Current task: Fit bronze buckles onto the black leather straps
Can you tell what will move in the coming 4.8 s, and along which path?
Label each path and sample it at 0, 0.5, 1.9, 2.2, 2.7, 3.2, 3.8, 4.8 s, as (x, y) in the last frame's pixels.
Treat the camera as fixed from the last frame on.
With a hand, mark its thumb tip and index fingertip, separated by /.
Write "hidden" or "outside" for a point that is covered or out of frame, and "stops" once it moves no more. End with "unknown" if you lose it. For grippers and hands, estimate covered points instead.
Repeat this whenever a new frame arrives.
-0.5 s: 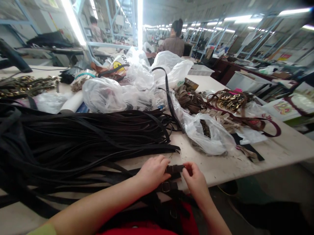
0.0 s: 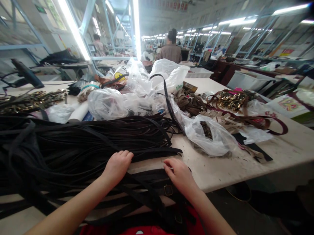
black leather strap: hidden (180, 164) hidden (182, 166) (171, 150) (164, 150) (167, 153) (171, 157)
bronze buckle: hidden hidden hidden (216, 134) (184, 153) (172, 159) (174, 161) (175, 162)
left hand: (130, 160)/(132, 160) (176, 169)/(176, 169) unknown
right hand: (166, 166)/(164, 166) (183, 163)/(181, 159) (206, 139)/(203, 138) (218, 136)/(215, 131) (191, 153)/(188, 149) (172, 165)/(170, 153) (177, 159)/(174, 161) (176, 158)/(175, 157)

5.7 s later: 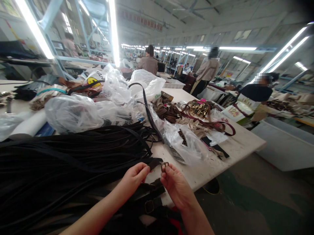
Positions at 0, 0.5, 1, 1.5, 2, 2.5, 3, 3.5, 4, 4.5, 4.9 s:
black leather strap: (153, 163) (156, 177) (157, 185) (150, 179) (146, 179) (152, 180) (171, 175) hidden hidden hidden hidden
bronze buckle: (164, 167) (162, 175) (157, 176) (153, 177) (150, 177) (153, 180) hidden hidden hidden hidden hidden
clear plastic bag: (184, 142) (184, 142) (184, 142) (184, 142) (184, 142) (184, 142) (187, 144) (180, 147) (173, 149) (179, 148) (189, 139)
pile of bronze buckles: (183, 138) (183, 138) (183, 138) (183, 138) (183, 138) (183, 138) (183, 138) (184, 148) (177, 148) (183, 149) (197, 131)
left hand: (151, 167)/(151, 175) (152, 179)/(151, 185) (156, 188)/(160, 179) (149, 179)/(149, 177) (145, 178)/(147, 178) (152, 184)/(156, 177) (177, 156)/(183, 151) (164, 145)/(167, 147) (173, 127)/(171, 128) (175, 123)/(173, 126) (181, 116)/(179, 120)
right hand: (166, 167)/(166, 167) (163, 174)/(161, 174) (157, 183)/(158, 184) (150, 181)/(151, 183) (149, 180)/(152, 183) (155, 178)/(156, 180) (210, 151)/(208, 148) (196, 146)/(199, 151) (191, 152)/(190, 154) (204, 144)/(199, 145) (213, 136)/(208, 132)

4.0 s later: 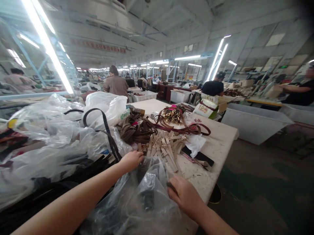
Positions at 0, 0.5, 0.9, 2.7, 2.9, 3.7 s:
clear plastic bag: (145, 196) (154, 189) (157, 179) hidden (152, 174) (159, 164)
pile of bronze buckles: (146, 198) (153, 198) (158, 172) hidden (161, 180) (168, 182)
left hand: (143, 155)/(143, 155) (144, 150)/(143, 154) (143, 145)/(142, 148) unknown
right hand: (169, 187)/(170, 190) (183, 169)/(178, 170) (185, 163)/(179, 157) unknown

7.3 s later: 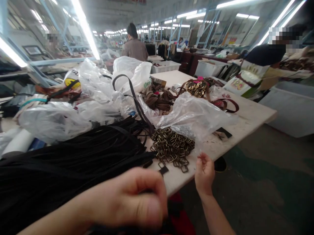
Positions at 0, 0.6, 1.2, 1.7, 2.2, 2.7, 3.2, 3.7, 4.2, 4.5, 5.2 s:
black leather strap: hidden hidden (135, 191) (146, 176) (148, 174) stops
black leather strap: hidden hidden hidden hidden (150, 202) (148, 186) (139, 172) (140, 175) (144, 175) (149, 187) (148, 187)
bronze buckle: hidden hidden hidden hidden hidden (159, 165) (156, 175) (144, 182) (152, 173) (150, 186) (146, 185)
left hand: (162, 195)/(158, 208) outside/(146, 219) (127, 192)/(131, 192) (132, 185)/(137, 185) (141, 207)/(148, 207) (142, 194)/(143, 200) (140, 180)/(141, 182) (141, 185)/(141, 187) (142, 179)/(143, 179) (143, 188)/(146, 191) (140, 187)/(144, 186)
right hand: (200, 160)/(203, 154) (171, 176)/(168, 170) (138, 194)/(139, 192) (151, 180)/(155, 173) (153, 201)/(155, 205) (162, 168)/(163, 169) (156, 175)/(157, 176) (147, 181)/(147, 174) (154, 175)/(155, 171) (150, 184)/(151, 182) (145, 183)/(149, 184)

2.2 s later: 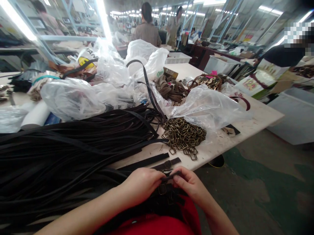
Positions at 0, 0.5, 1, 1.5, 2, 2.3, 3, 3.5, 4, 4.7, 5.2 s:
black leather strap: (168, 178) (165, 165) (157, 152) (158, 154) (163, 155) (168, 165) (167, 165) (161, 166) (150, 161) (145, 162) (138, 158)
bronze buckle: hidden (171, 150) (171, 157) (163, 160) (171, 154) (170, 164) (164, 163) (159, 161) (155, 159) (145, 160) (143, 156)
left hand: (160, 180)/(164, 182) (161, 170)/(160, 176) (159, 158)/(158, 161) (160, 163)/(158, 165) (162, 157)/(160, 158) (163, 165)/(164, 168) (161, 163)/(164, 163) (161, 166)/(162, 169) (144, 169)/(150, 171) (140, 172)/(147, 170) (140, 162)/(137, 159)
right hand: (172, 176)/(172, 180) (175, 153)/(175, 154) (171, 157)/(171, 159) (166, 160)/(165, 154) (174, 154)/(173, 152) (171, 162)/(169, 161) (164, 161)/(166, 164) (159, 159)/(161, 162) (156, 159)/(160, 162) (144, 163)/(148, 162) (142, 158)/(147, 158)

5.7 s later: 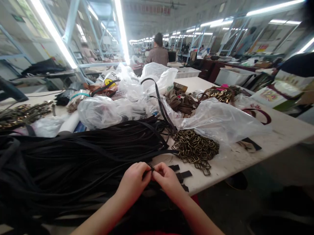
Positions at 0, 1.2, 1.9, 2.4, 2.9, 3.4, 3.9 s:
black leather strap: (150, 168) (164, 178) (163, 188) (168, 181) (171, 180) (165, 179) (156, 185)
bronze buckle: (153, 169) hidden (167, 191) (167, 181) (170, 179) (166, 178) (158, 185)
left hand: (148, 174)/(149, 175) (161, 184)/(159, 182) (155, 185)/(156, 183) (151, 175)/(158, 168) (156, 181)/(159, 172) (158, 180)/(161, 175) (135, 198)/(138, 185)
right hand: (152, 173)/(156, 174) (167, 180)/(166, 180) (180, 197)/(171, 194) (171, 188)/(173, 182) (184, 177)/(174, 182) (175, 180)/(171, 184) outside

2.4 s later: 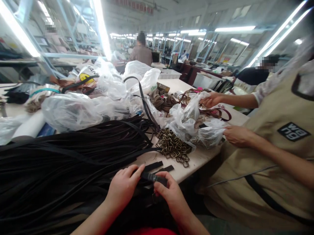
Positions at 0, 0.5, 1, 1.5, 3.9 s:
black leather strap: (153, 178) (155, 176) (150, 176) (141, 183) hidden
bronze buckle: (152, 178) (155, 176) (151, 175) (143, 183) hidden
left hand: (136, 175)/(143, 166) (141, 179)/(144, 170) (143, 178)/(146, 173) (119, 200)/(122, 187) (59, 226)/(78, 212)
right hand: (155, 183)/(157, 178) (167, 171)/(159, 177) (159, 175)/(155, 180) outside (108, 196)/(105, 199)

